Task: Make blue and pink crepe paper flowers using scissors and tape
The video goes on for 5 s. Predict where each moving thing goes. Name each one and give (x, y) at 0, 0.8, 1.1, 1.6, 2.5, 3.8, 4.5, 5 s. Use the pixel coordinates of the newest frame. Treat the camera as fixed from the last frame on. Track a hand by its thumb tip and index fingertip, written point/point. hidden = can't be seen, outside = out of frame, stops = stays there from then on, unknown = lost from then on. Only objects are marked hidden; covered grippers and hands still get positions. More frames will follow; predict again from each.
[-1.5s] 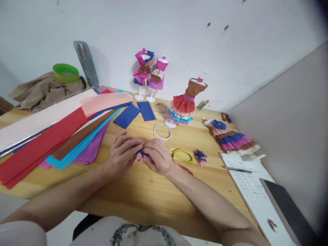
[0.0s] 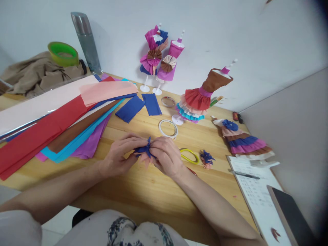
blue and pink crepe paper flower: (146, 151) (148, 150) (147, 151) (148, 140) (143, 141) (140, 146) (141, 142) (142, 143)
left hand: (139, 151)/(152, 144) (143, 151)/(153, 144) (142, 153)/(153, 145) (137, 135)/(146, 138) (145, 142)/(145, 142) (143, 140)/(141, 149) (140, 137)/(132, 144) (143, 140)/(140, 145)
right hand: (149, 155)/(145, 154) (149, 150)/(146, 146) (148, 152)/(147, 150) (149, 140)/(148, 141) (142, 144)/(144, 138) (148, 151)/(139, 152) (154, 144)/(146, 136) (144, 143)/(145, 132)

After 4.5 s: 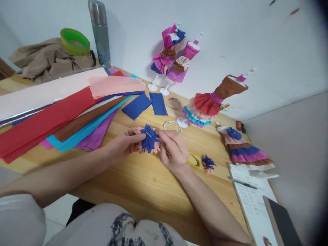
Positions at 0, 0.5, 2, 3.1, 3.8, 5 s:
left hand: (150, 135)/(140, 141) (153, 138)/(147, 143) (151, 141)/(146, 138) (154, 147)/(148, 146) (154, 142)/(149, 145) (151, 141)/(145, 147)
right hand: (161, 143)/(156, 134) (152, 141)/(154, 130) (155, 144)/(154, 146) (155, 141)/(153, 139) (152, 141)/(152, 133) (150, 145)/(152, 132)

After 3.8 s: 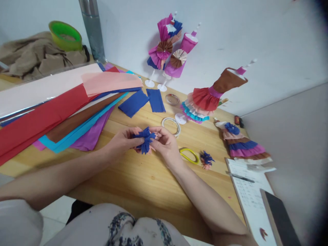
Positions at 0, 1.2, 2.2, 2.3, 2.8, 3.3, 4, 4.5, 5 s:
left hand: (151, 140)/(146, 143) (147, 139)/(142, 145) (147, 139)/(144, 145) (147, 139)/(144, 146) (148, 141)/(147, 150) stops
right hand: (148, 139)/(149, 131) (147, 143)/(148, 130) (149, 140)/(150, 130) (149, 140)/(150, 131) (150, 138)/(149, 128) (156, 135)/(155, 135) (148, 140)/(147, 132) stops

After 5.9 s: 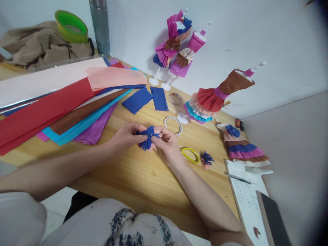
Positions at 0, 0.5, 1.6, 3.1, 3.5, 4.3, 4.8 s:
left hand: (152, 138)/(151, 144) (151, 124)/(152, 141) (147, 128)/(149, 133) (154, 138)/(152, 137) (150, 139)/(149, 137) (151, 134)/(150, 143) (154, 139)/(150, 140)
right hand: (152, 137)/(152, 131) (152, 135)/(154, 131) (160, 145)/(149, 143) (154, 136)/(154, 132) (157, 139)/(151, 138) (153, 134)/(153, 138) (151, 134)/(150, 137)

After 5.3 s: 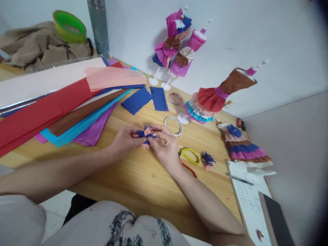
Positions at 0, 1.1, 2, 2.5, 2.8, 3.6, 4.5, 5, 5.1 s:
left hand: (152, 140)/(151, 140) (148, 136)/(147, 138) (148, 135)/(148, 136) (149, 135)/(148, 138) (148, 134)/(149, 137) (150, 140)/(149, 145) (153, 141)/(150, 143) (150, 141)/(148, 143) (149, 140)/(148, 142)
right hand: (149, 136)/(148, 141) (156, 138)/(156, 127) (149, 138)/(151, 142) (152, 133)/(153, 139) (153, 133)/(153, 134) (150, 136)/(151, 127) (145, 140)/(147, 134) (146, 139)/(147, 137) (147, 138)/(147, 138)

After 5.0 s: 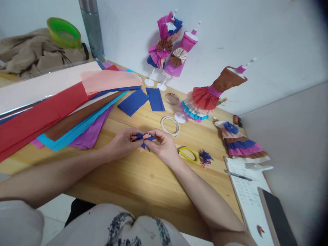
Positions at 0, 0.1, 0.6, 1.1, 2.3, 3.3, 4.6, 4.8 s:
blue and pink crepe paper flower: (145, 140) (145, 140) (145, 139) (146, 137) (146, 141) (142, 146) (148, 134) (146, 136)
left hand: (147, 142)/(145, 144) (146, 141)/(145, 143) (146, 141)/(145, 146) (150, 141)/(147, 141) (136, 134)/(140, 136) (142, 135)/(147, 132) (141, 123)/(144, 124) (142, 121)/(148, 133)
right hand: (143, 140)/(144, 138) (144, 139)/(143, 139) (146, 140)/(144, 138) (147, 136)/(147, 138) (147, 147)/(147, 142) (146, 147)/(143, 148) (151, 133)/(152, 135) (149, 133)/(151, 136)

